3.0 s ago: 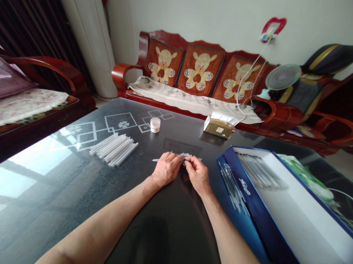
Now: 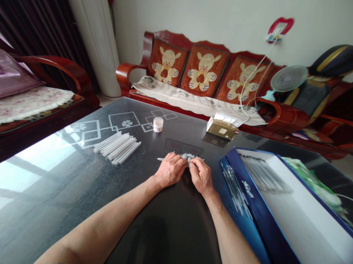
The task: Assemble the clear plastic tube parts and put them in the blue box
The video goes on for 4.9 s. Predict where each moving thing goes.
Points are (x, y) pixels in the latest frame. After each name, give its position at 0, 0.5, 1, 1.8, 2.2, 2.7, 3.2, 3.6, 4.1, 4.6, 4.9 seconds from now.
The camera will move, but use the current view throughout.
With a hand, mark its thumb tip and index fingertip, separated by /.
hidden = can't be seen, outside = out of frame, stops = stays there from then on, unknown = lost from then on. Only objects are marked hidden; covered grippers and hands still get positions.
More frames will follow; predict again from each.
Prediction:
clear plastic pen tube: (174, 161) (185, 151) (165, 149) (180, 166) (181, 166) (185, 164) (184, 164) (183, 163) (184, 162) (183, 161) (187, 159)
left hand: (186, 166)/(187, 164) (185, 161)/(184, 163) (165, 143)/(168, 145) (185, 165)/(190, 156) (185, 167)/(191, 158) (191, 164)/(190, 171) (190, 164)/(186, 174) (185, 166)/(187, 163) (182, 166)/(186, 159) (186, 164)/(184, 162) (185, 161)/(180, 156)
right hand: (191, 164)/(189, 166) (203, 158)/(199, 160) (178, 170)/(174, 166) (203, 154)/(205, 153) (198, 157)/(199, 154) (199, 157)/(198, 151) (195, 157)/(196, 153) (194, 157)/(194, 153) (193, 157)/(193, 153) (194, 157)/(195, 153) (190, 162)/(191, 158)

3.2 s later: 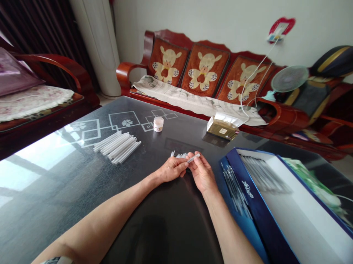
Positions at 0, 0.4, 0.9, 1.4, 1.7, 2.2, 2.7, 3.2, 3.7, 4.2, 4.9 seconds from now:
clear plastic pen tube: (184, 164) (183, 163) (184, 162) (183, 161) (187, 159) (193, 162) (270, 170) (265, 166) hidden hidden hidden
small clear pen cap: (196, 156) (195, 157) (194, 157) (195, 157) (196, 160) (206, 166) hidden hidden hidden hidden hidden
left hand: (191, 164)/(186, 174) (185, 166)/(187, 163) (182, 166)/(186, 159) (186, 163)/(184, 162) (185, 161)/(180, 155) (182, 161)/(185, 150) (178, 157)/(182, 151) (178, 157)/(182, 153) (175, 157)/(179, 154) (144, 149)/(143, 137) (137, 146)/(125, 134)
right hand: (195, 157)/(196, 153) (194, 157)/(194, 153) (193, 157)/(193, 153) (194, 157)/(195, 153) (190, 162)/(191, 158) (206, 167)/(200, 164) (276, 178)/(273, 176) (269, 170)/(266, 170) (209, 181)/(204, 179) (207, 181)/(204, 178) (206, 181)/(202, 181)

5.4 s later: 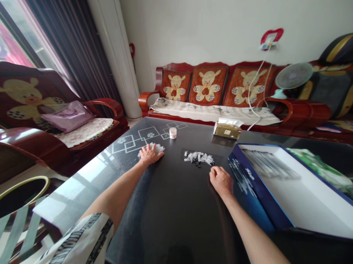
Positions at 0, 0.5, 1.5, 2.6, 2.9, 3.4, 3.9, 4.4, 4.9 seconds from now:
clear plastic pen tube: hidden hidden hidden (169, 161) (179, 164) (188, 163) (193, 161) (189, 161) (190, 162)
left hand: (163, 152)/(155, 146) (165, 157)/(159, 148) (150, 150)/(151, 151) (168, 162)/(167, 164) (180, 161)/(183, 160) (187, 166)/(191, 164) (200, 163)/(204, 158) (200, 160)/(199, 159) (200, 160)/(199, 159)
right hand: (213, 170)/(212, 171) (213, 170)/(212, 172) (213, 171)/(212, 172) (213, 171)/(211, 172) (213, 171)/(211, 172) (213, 171)/(211, 172) (214, 170)/(211, 171) (223, 169)/(219, 166) (229, 174)/(229, 172)

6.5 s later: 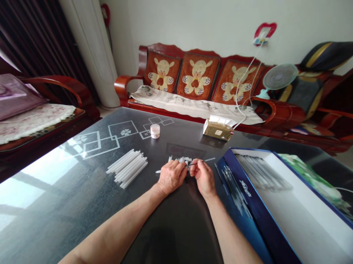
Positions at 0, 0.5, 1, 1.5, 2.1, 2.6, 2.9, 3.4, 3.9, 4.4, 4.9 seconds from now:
thin pen refill: (202, 162) (190, 167) hidden hidden hidden hidden hidden hidden hidden hidden hidden
left hand: (186, 168)/(186, 166) (185, 167)/(184, 167) (182, 166)/(188, 158) (181, 165)/(184, 157) (184, 167)/(186, 162) (186, 169)/(187, 166) stops
right hand: (199, 161)/(194, 163) (204, 159)/(202, 158) (189, 164)/(188, 165) (187, 180)/(189, 180) (190, 168)/(189, 164) (190, 168)/(190, 164) (190, 167)/(189, 164) (190, 167)/(189, 166) stops

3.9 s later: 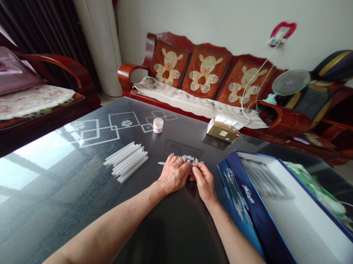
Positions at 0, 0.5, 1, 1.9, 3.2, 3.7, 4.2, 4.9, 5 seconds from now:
clear plastic pen tube: (175, 165) (174, 165) (175, 165) (176, 165) (179, 155) (175, 156) (178, 161) (183, 165) (182, 166)
left hand: (190, 169)/(191, 165) (189, 168)/(191, 164) (190, 169)/(191, 164) (190, 169)/(191, 166) (177, 149)/(178, 152) (180, 154)/(182, 149) (185, 161)/(186, 156) (188, 167)/(192, 160) (188, 167)/(190, 161)
right hand: (194, 167)/(192, 166) (194, 166)/(192, 165) (195, 166)/(192, 167) (195, 164)/(193, 173) (196, 165)/(191, 167) (194, 171)/(190, 165) (195, 167)/(194, 164) (199, 163)/(199, 161) (197, 164)/(197, 161)

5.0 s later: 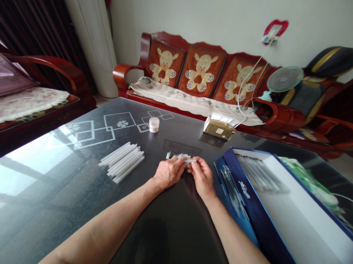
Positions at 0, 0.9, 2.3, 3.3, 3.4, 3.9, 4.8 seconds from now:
clear plastic pen tube: (179, 164) (178, 165) (196, 157) hidden hidden hidden hidden
small clear pen cap: (191, 161) (190, 162) (207, 168) hidden hidden hidden hidden
left hand: (185, 165)/(187, 160) (185, 166)/(181, 170) (176, 156)/(174, 142) (174, 155)/(178, 151) (174, 155)/(178, 151) (178, 159)/(181, 156) (148, 188)/(152, 176)
right hand: (193, 162)/(194, 159) (190, 163)/(190, 160) (205, 165)/(201, 162) (217, 171)/(213, 170) (203, 173)/(198, 173) (195, 171)/(191, 171) (195, 171)/(190, 172)

